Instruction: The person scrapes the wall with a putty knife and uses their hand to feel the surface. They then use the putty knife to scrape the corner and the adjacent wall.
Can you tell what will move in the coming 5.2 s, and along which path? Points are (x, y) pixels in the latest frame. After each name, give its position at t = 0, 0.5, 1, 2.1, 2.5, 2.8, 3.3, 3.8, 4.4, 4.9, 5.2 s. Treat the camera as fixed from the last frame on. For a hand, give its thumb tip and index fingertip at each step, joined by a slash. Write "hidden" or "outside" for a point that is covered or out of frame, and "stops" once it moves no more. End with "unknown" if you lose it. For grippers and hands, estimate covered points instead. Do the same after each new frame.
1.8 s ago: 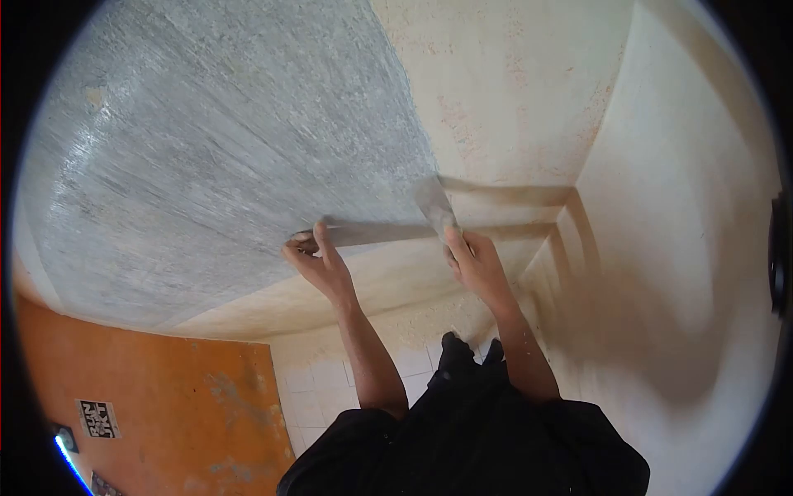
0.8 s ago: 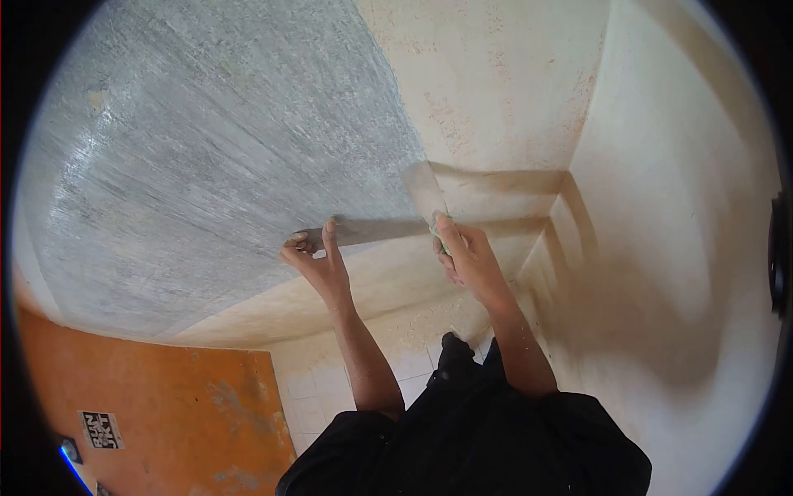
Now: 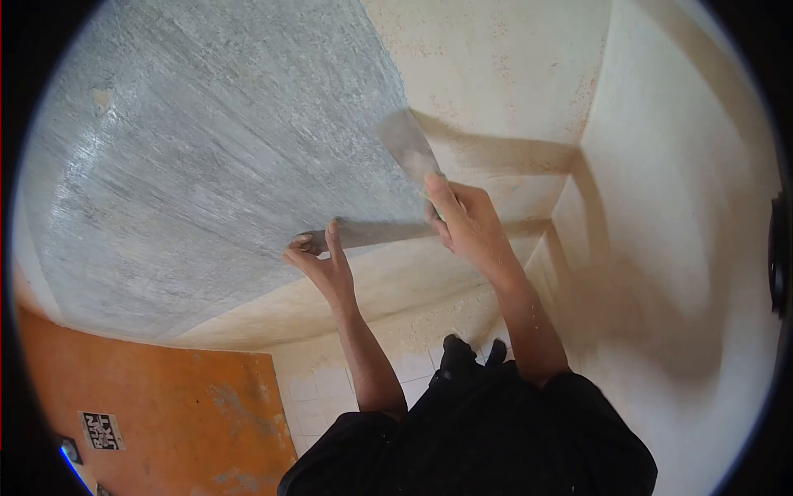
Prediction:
green-handled putty knife: (423, 169) (426, 174) (447, 221) (442, 229) (434, 218) (419, 199) (389, 202) (366, 212) (363, 172) (337, 159) (354, 156)
left hand: (334, 226)/(311, 237) (330, 228)/(312, 237) (329, 228)/(310, 237) (330, 229)/(311, 237) (322, 234)/(310, 237) (329, 237)/(322, 237) (381, 237)/(382, 221) (359, 235)/(360, 213) (342, 203)/(340, 171) (328, 183)/(325, 155) (327, 183)/(325, 160)
right hand: (432, 180)/(438, 229) (431, 188)/(437, 225) (452, 233)/(452, 261) (449, 243)/(453, 266) (439, 232)/(442, 252) (426, 218)/(429, 244) (394, 209)/(379, 236) (382, 205)/(375, 214) (549, 139)/(538, 144) (546, 132)/(543, 133) (549, 131)/(544, 133)

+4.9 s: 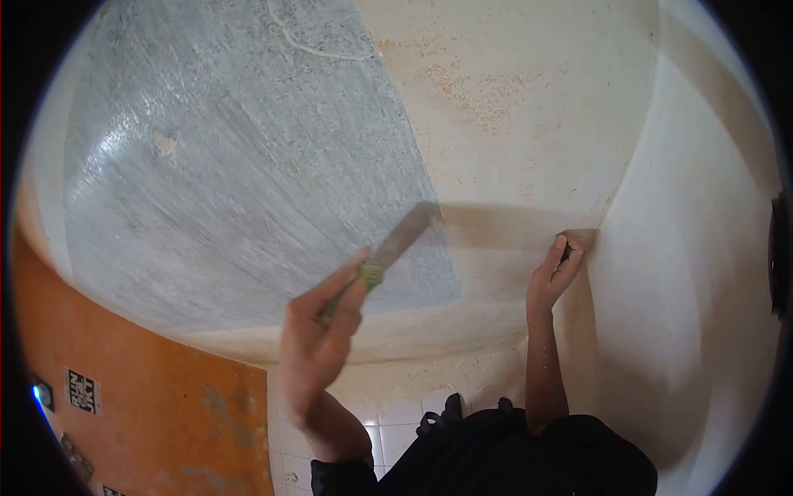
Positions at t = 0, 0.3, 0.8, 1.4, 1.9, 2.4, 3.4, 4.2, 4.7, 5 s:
green-handled putty knife: (377, 265) (391, 264) (396, 271) (389, 279) (400, 283) (398, 288) (406, 278) (391, 264) (380, 253) (357, 251)
left hand: (367, 288)/(366, 256) (366, 287)/(365, 258) (380, 293)/(380, 263) (376, 299)/(377, 271) (385, 303)/(386, 276) (389, 306)/(390, 280) (383, 300)/(384, 274) (371, 288)/(373, 262) (359, 277)/(360, 248) (353, 274)/(352, 241)

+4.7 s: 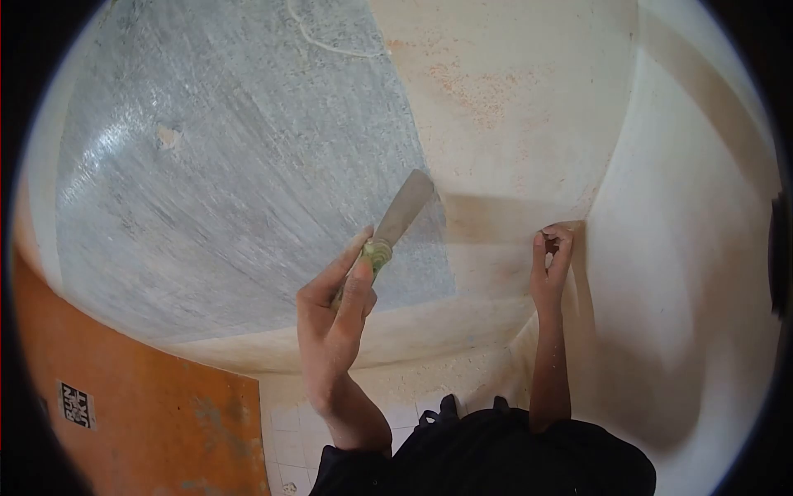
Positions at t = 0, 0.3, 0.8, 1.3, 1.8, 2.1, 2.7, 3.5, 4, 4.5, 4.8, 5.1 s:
green-handled putty knife: (383, 242) (361, 239) (377, 227) (428, 291) (446, 273) (413, 179) (428, 248) (450, 279) (467, 284) (463, 294) (459, 266) (464, 291)
left hand: (364, 264)/(362, 239) (360, 261)/(354, 232) (346, 252)/(345, 226) (426, 309)/(440, 300) (438, 285)/(462, 280) (409, 216)/(444, 209) (425, 276)/(426, 265) (311, 301)/(304, 289) (318, 298)/(316, 294) stops
right hand: (540, 238)/(545, 232) (538, 239)/(545, 231) (535, 244)/(544, 230) (534, 246)/(544, 232) (535, 247)/(545, 232) (532, 247)/(542, 232) (439, 282)/(426, 279) (449, 303)/(447, 309) (465, 300)/(463, 315) (461, 305)/(462, 320) (455, 282)/(456, 297) (462, 302)/(459, 318)

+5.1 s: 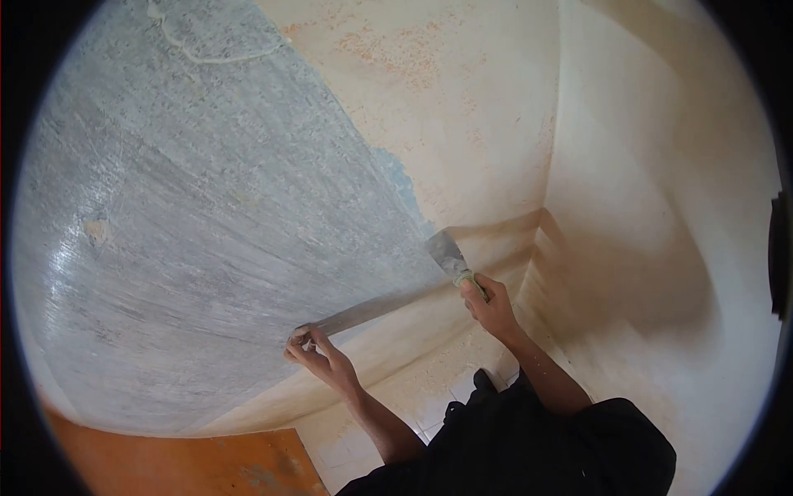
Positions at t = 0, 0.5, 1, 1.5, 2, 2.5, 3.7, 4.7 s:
green-handled putty knife: (458, 270) (461, 266) (455, 257) (439, 235) (464, 280) (462, 281) (469, 281) (430, 223)
right hand: (460, 282)/(463, 299) (463, 278)/(469, 291) (460, 274)/(464, 285) (445, 257)/(450, 266) (464, 290)/(466, 297) (463, 289)/(466, 300) (469, 289)/(475, 302) (438, 248)/(445, 259)

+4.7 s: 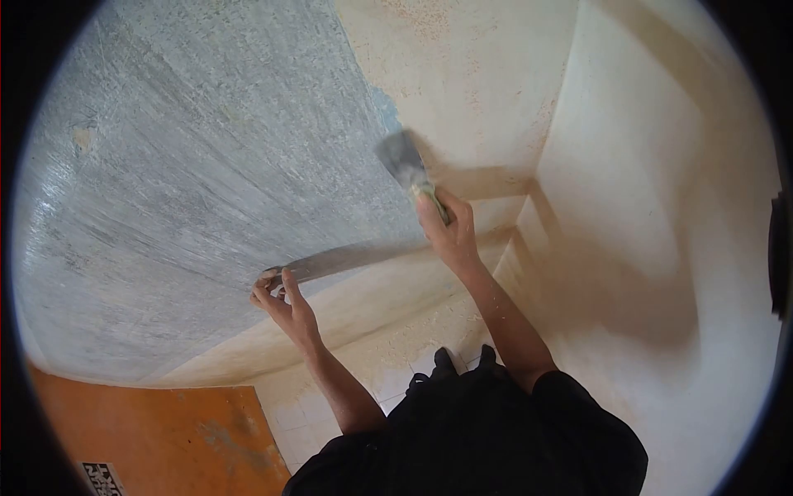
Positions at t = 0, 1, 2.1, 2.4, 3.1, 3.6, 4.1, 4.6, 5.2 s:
green-handled putty knife: (416, 180) (437, 216) (442, 261) (437, 257) (435, 251) (437, 261) (424, 234) (435, 223) (443, 238)
left hand: (285, 273)/(276, 273) (290, 279)/(270, 274) (303, 259)/(269, 250) stops
right hand: (421, 205)/(426, 219) (436, 230)/(442, 242) (441, 269)/(445, 281) (438, 265)/(441, 278) (437, 260)/(438, 272) (441, 270)/(442, 284) (427, 246)/(431, 259) (438, 240)/(446, 252) (443, 250)/(445, 261)

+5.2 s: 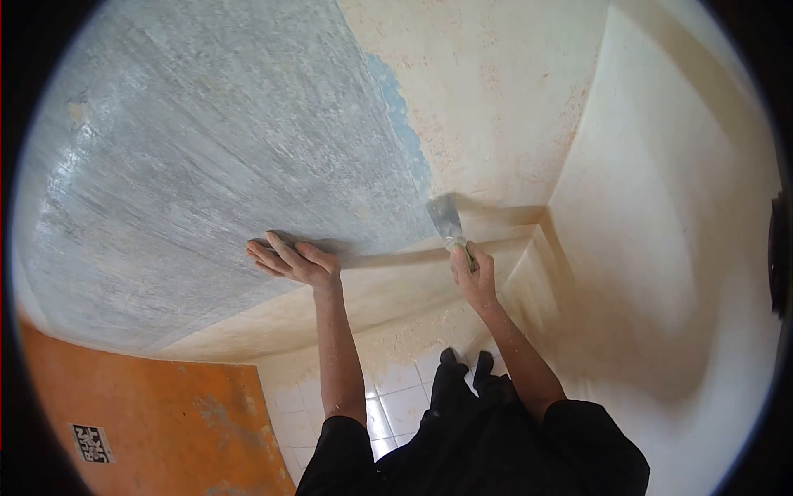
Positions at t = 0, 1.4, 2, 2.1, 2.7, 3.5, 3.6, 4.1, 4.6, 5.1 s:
green-handled putty knife: (454, 234) (432, 99) (424, 152) (409, 132) (393, 119) (451, 113) (452, 175) (400, 109) (407, 121) (380, 73)
left hand: (297, 246)/(264, 233) (297, 246)/(269, 232) (299, 242)/(269, 223) (297, 240)/(269, 222) (300, 243)/(270, 226) (198, 134)/(154, 93) (202, 120)/(164, 79) (215, 113)/(180, 70) (217, 112)/(184, 69) unknown
right hand: (452, 248)/(454, 260) (430, 135)/(442, 167) (423, 175)/(424, 211) (409, 161)/(407, 203) (389, 127)/(390, 186) (451, 126)/(447, 180) (458, 180)/(454, 221) (409, 143)/(408, 190) (405, 132)/(408, 186) (389, 96)/(393, 164)

